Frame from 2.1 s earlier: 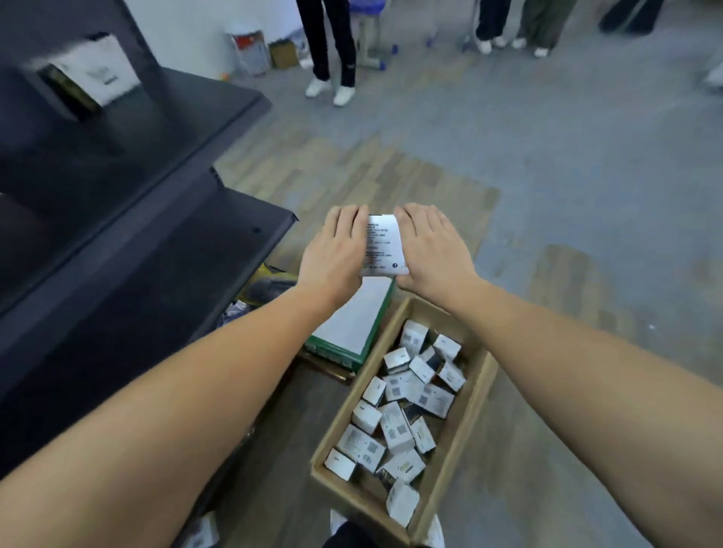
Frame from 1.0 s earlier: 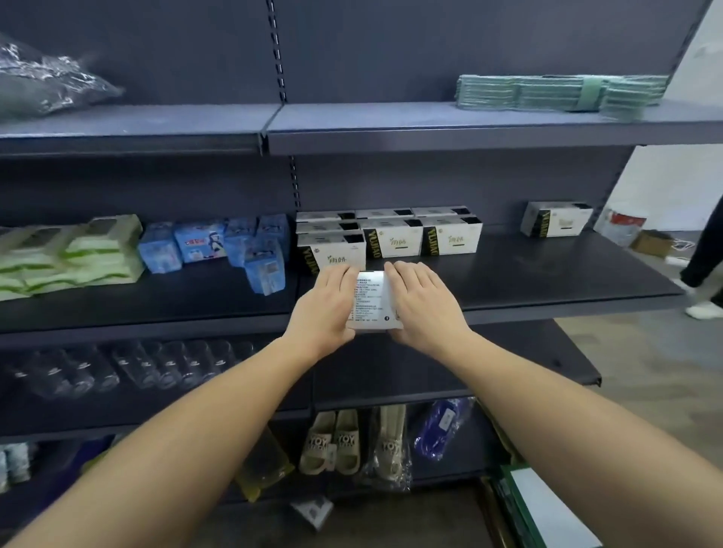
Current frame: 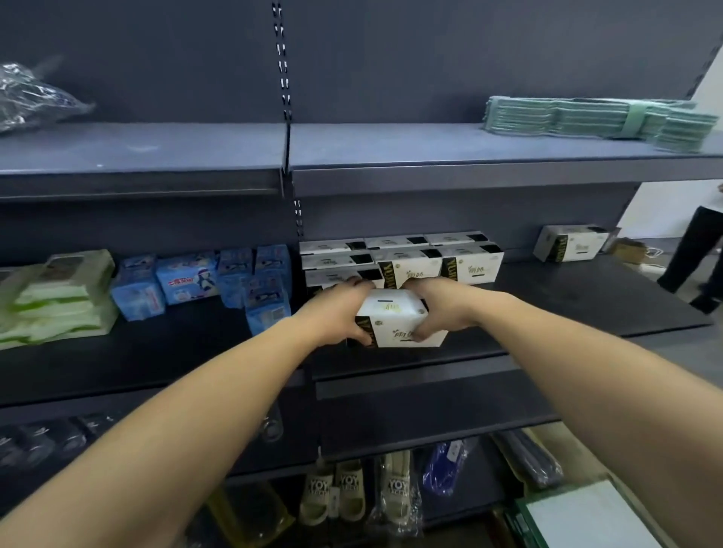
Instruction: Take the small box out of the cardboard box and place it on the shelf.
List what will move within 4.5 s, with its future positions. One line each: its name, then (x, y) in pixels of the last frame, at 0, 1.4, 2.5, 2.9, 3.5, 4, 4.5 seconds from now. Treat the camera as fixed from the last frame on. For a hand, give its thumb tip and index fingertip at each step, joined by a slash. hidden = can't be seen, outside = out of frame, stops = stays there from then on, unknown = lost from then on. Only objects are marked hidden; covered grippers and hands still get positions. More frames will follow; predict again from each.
small white and black box: (398, 320) (457, 268) (453, 266) (440, 293) (432, 286) (411, 281) (419, 279)
left hand: (370, 343)/(375, 287) (432, 295)/(422, 257) (428, 299)/(417, 271) (421, 299)/(411, 261) (391, 302)/(381, 291) (382, 309)/(375, 305) (466, 308)/(463, 288)
right hand: (412, 339)/(402, 303) (465, 283)/(471, 233) (465, 288)/(462, 215) (442, 297)/(429, 264) (445, 286)/(431, 265) (421, 281)/(410, 259) (491, 313)/(489, 295)

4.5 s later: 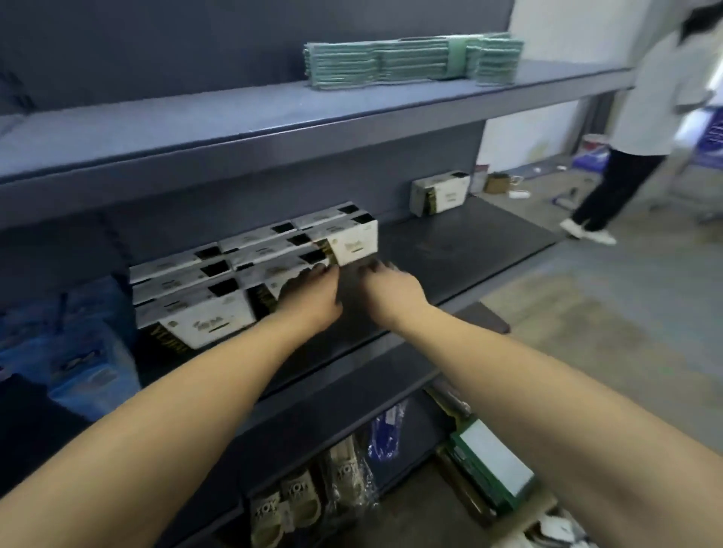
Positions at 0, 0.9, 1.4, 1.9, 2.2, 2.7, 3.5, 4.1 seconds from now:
small white and black box: hidden outside outside outside outside outside outside (683, 520)
left hand: (341, 298)/(335, 276) outside outside outside outside outside outside (649, 540)/(644, 532)
right hand: (371, 295)/(365, 275) outside outside outside outside outside outside outside/(704, 541)

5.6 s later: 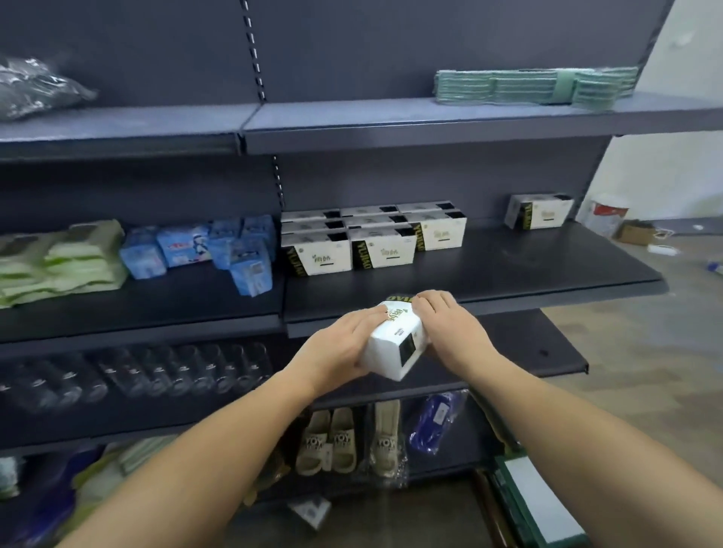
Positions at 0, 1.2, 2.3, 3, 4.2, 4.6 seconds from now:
small white and black box: (395, 338) (380, 265) (429, 259) (451, 263) (439, 241) (439, 241)
left hand: (375, 365)/(384, 313) (366, 281)/(365, 244) (416, 261)/(412, 233) (420, 262)/(416, 249) (414, 264)/(407, 242) (470, 346)/(466, 325)
right hand: (434, 345)/(418, 310) (405, 280)/(392, 240) (442, 262)/(431, 231) (467, 256)/(456, 236) (443, 262)/(438, 243) (476, 343)/(476, 319)

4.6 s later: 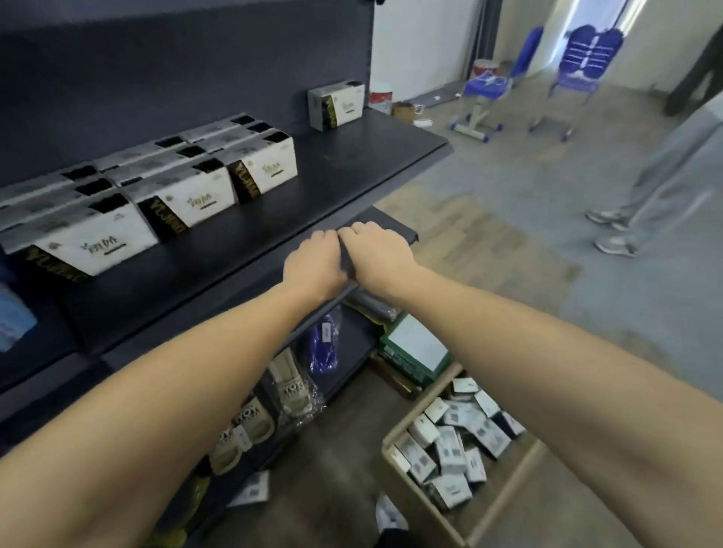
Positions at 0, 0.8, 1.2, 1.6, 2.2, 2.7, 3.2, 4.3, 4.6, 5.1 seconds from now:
small white and black box: (450, 450) (450, 450) (450, 450) (450, 450) (450, 450) (447, 441) (458, 445) (432, 296) (338, 299) (173, 289)
left hand: (349, 267)/(335, 247) (516, 374)/(500, 347) (512, 374)/(491, 355) (484, 413)/(473, 395) (467, 463)/(447, 453) (467, 457)/(435, 447) (467, 462)/(448, 436) (442, 321)/(415, 285) (351, 332)/(311, 290) (191, 334)/(131, 271)
right hand: (354, 261)/(344, 237) (538, 363)/(530, 342) (525, 368)/(517, 355) (501, 400)/(492, 384) (469, 441)/(451, 429) (459, 453)/(434, 440) (474, 453)/(448, 427) (454, 313)/(432, 274) (376, 317)/(336, 266) (209, 320)/(157, 250)

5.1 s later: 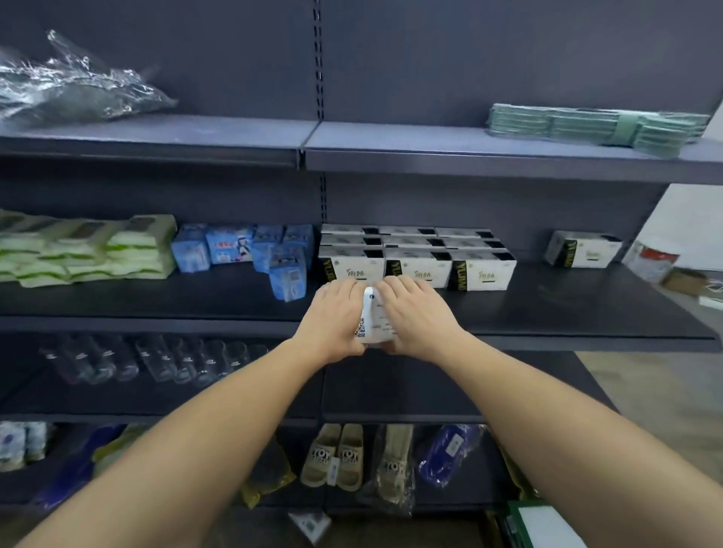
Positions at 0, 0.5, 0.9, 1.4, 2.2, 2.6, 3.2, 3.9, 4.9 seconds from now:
small white and black box: (374, 316) (377, 300) (388, 288) (386, 285) (391, 267) (396, 257) (388, 293) (346, 291) (349, 279)
left hand: (365, 349)/(361, 294) (364, 321)/(365, 272) (367, 309)/(380, 257) (377, 293)/(380, 256) (381, 278)/(377, 245) (384, 258)/(377, 228) (363, 281)/(369, 252) (304, 265)/(308, 249) (372, 303)/(377, 276)
right hand: (379, 348)/(381, 290) (385, 322)/(386, 268) (394, 301)/(394, 251) (401, 288)/(393, 248) (395, 264)/(416, 232) (403, 268)/(415, 227) (395, 281)/(383, 248) (358, 274)/(349, 256) (396, 305)/(395, 281)

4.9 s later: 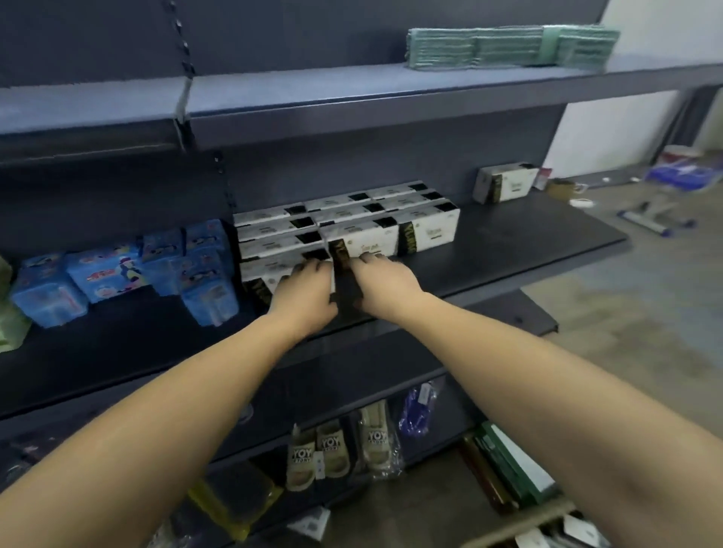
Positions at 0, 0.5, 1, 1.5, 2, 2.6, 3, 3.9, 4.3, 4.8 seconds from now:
small white and black box: hidden outside outside outside outside outside outside outside outside (568, 321)
left hand: (334, 301)/(330, 267) (587, 414)/(583, 376) outside/(705, 513) (628, 543)/(640, 516) outside outside outside (677, 499)/(699, 455) (669, 387)/(697, 338) (534, 350)/(530, 289)
right hand: (363, 296)/(353, 268) (594, 416)/(597, 381) outside outside outside outside outside outside outside (574, 363)/(577, 292)

